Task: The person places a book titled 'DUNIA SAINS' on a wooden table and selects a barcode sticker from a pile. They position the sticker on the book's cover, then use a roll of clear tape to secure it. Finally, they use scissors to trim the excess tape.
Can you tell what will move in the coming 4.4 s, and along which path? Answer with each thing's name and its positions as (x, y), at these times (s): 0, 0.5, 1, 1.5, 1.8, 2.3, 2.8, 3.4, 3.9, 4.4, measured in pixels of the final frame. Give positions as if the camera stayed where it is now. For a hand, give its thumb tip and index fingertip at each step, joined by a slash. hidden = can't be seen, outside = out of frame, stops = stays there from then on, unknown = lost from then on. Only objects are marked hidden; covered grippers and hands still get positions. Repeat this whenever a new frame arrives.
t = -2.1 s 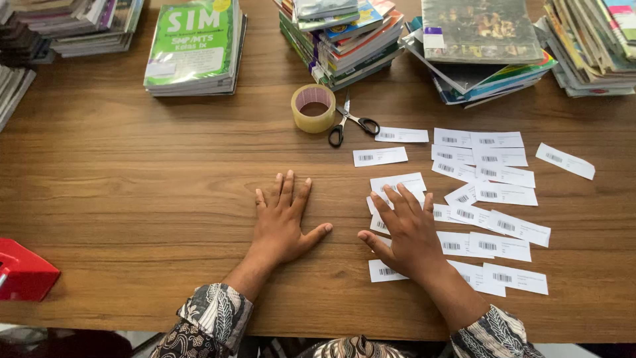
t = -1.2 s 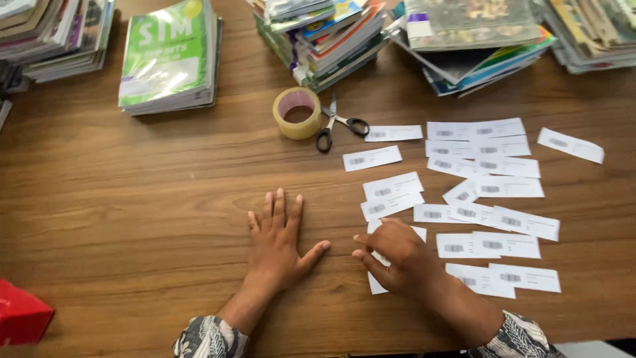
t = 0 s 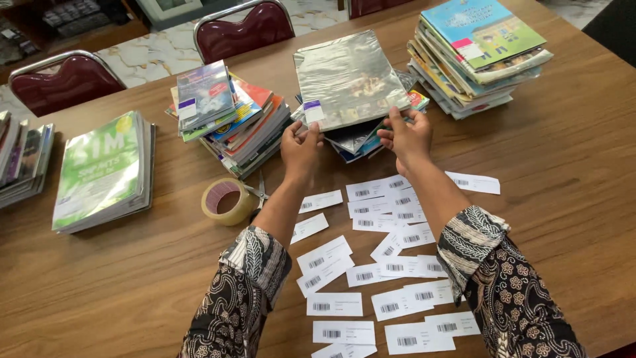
dark DUNIA SAINS book: (350, 80) (351, 124) (339, 138) (232, 310) (212, 330) (222, 321) (231, 318) (229, 323) (225, 307) (229, 308)
left hand: (317, 124)/(302, 123) (299, 152)/(299, 155) (300, 173)/(299, 165) (201, 273)/(192, 276) (172, 300)/(151, 282) (174, 315)/(151, 287) (184, 321)/(151, 290) (186, 303)/(170, 279) (187, 280)/(169, 259) (199, 289)/(182, 270)
right hand: (394, 107)/(401, 113) (411, 110)/(402, 123) (381, 144)/(382, 132) (289, 332)/(294, 275) outside/(265, 345) outside outside outside outside/(254, 355) outside/(260, 354)

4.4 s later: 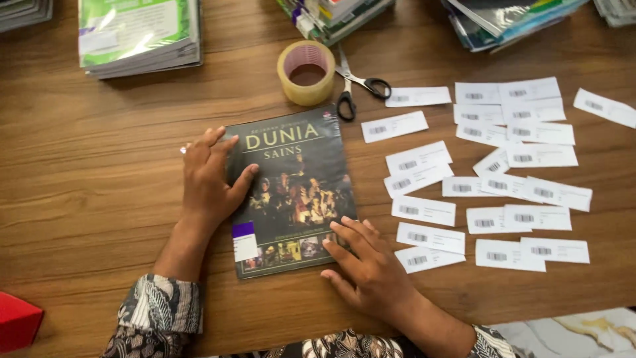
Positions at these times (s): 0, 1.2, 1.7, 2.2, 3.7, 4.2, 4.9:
dark DUNIA SAINS book: (292, 192) (313, 163) stops
left hand: (254, 166)/(235, 141) (409, 211)/(400, 174) (394, 133)/(376, 97) (391, 106)/(377, 69) (400, 126)/(389, 97) (382, 159)/(369, 122) (497, 276)/(525, 240)
right hand: (323, 270)/(327, 243) (436, 216)/(452, 187) (415, 151)/(426, 112) (415, 153)/(423, 115) (409, 157)/(423, 122) (410, 157)/(420, 126) (441, 148)/(424, 141)

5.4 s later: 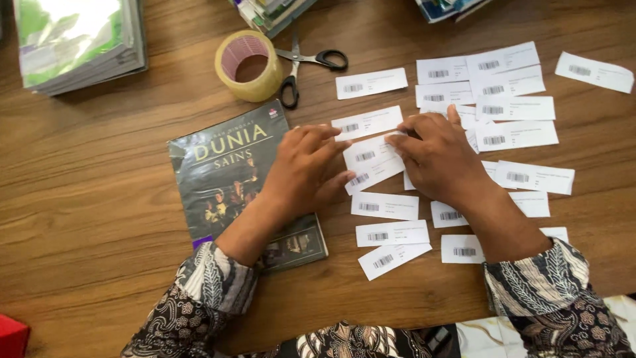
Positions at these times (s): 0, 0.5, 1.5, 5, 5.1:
left hand: (353, 176)/(349, 147) (352, 192)/(349, 168) (352, 184)/(339, 144) (358, 185)/(343, 137) (358, 183)/(341, 131)
right hand: (399, 148)/(395, 143) (396, 165)/(400, 160) (385, 174)/(390, 155) unknown

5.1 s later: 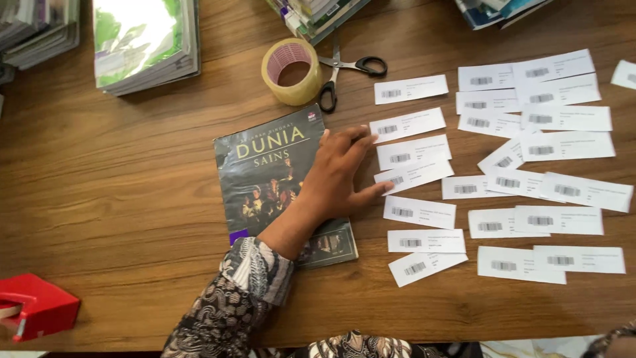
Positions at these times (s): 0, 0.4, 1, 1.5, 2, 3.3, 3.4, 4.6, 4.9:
dark DUNIA SAINS book: (284, 188) (284, 188) (284, 188) (289, 214) (265, 210) (246, 197) stops
white barcode label: (407, 124) (407, 124) (389, 136) (318, 232) (283, 250) (306, 228) (306, 228) (317, 236) (315, 236)
left hand: (391, 189)/(376, 136) (368, 145)/(360, 123) (353, 140)/(352, 127) (255, 198)/(259, 182) (243, 230)/(239, 204) (286, 226)/(264, 182) (282, 220)/(277, 189) (290, 225)/(295, 205) (293, 225)/(298, 210)
right hand: (530, 264)/(521, 199) (421, 183)/(421, 156) (419, 126)/(422, 112) (352, 220)/(348, 203) (304, 227)/(294, 206) (319, 260)/(316, 232) (326, 249)/(323, 222) (326, 249)/(322, 226) (323, 250)/(319, 227)

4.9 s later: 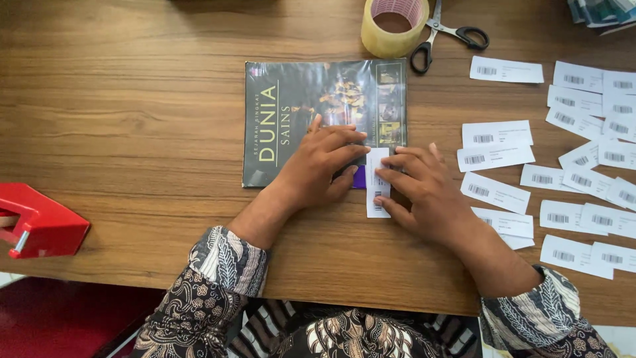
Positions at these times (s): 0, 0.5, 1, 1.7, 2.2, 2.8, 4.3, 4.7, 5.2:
roll of clear tape: (394, 24) (394, 24) (394, 24) (394, 24) (394, 24) (394, 24) (403, 132) (401, 156) (419, 138)
left hand: (353, 171)/(365, 154) (367, 189)/(367, 164) (365, 193)/(366, 161) (371, 189)/(367, 162) (372, 194)/(369, 160) (372, 189)/(370, 154) (386, 176)/(364, 89) (405, 208)/(373, 109) (404, 214)/(347, 86)
right hand: (380, 200)/(379, 176) (380, 198)/(381, 173) (382, 195)/(382, 171) (382, 196)/(383, 173) (381, 197)/(381, 170) (382, 195)/(384, 164) (402, 179)/(403, 160) (409, 191)/(405, 174) (418, 183)/(419, 167)

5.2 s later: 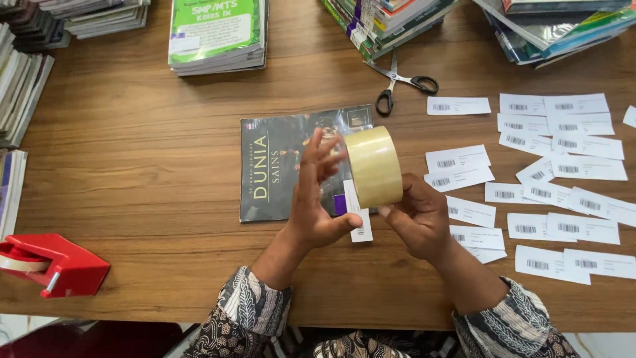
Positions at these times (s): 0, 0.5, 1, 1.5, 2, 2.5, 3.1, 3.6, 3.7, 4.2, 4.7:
roll of clear tape: (374, 167) (366, 171) (374, 166) (378, 164) (368, 175) (362, 174) (366, 174) (361, 169) (371, 160) (355, 155) (361, 158)
left hand: (364, 228)/(314, 131) (361, 204)/(319, 146) (378, 205)/(347, 143) (383, 204)/(347, 146) (359, 196)/(339, 155) (362, 199)/(335, 151) (375, 210)/(338, 141) (338, 162)/(354, 164) (345, 158)/(353, 151) (346, 161)/(335, 133) (363, 173)/(338, 132)
right hand: (384, 205)/(383, 192) (382, 210)/(377, 196) (390, 203)/(381, 191) (396, 205)/(382, 184) (380, 208)/(367, 196) (378, 205)/(368, 189) (381, 206)/(374, 193) (375, 199)/(367, 187) (378, 192)/(372, 178) (370, 189)/(363, 172) (372, 184)/(368, 175)

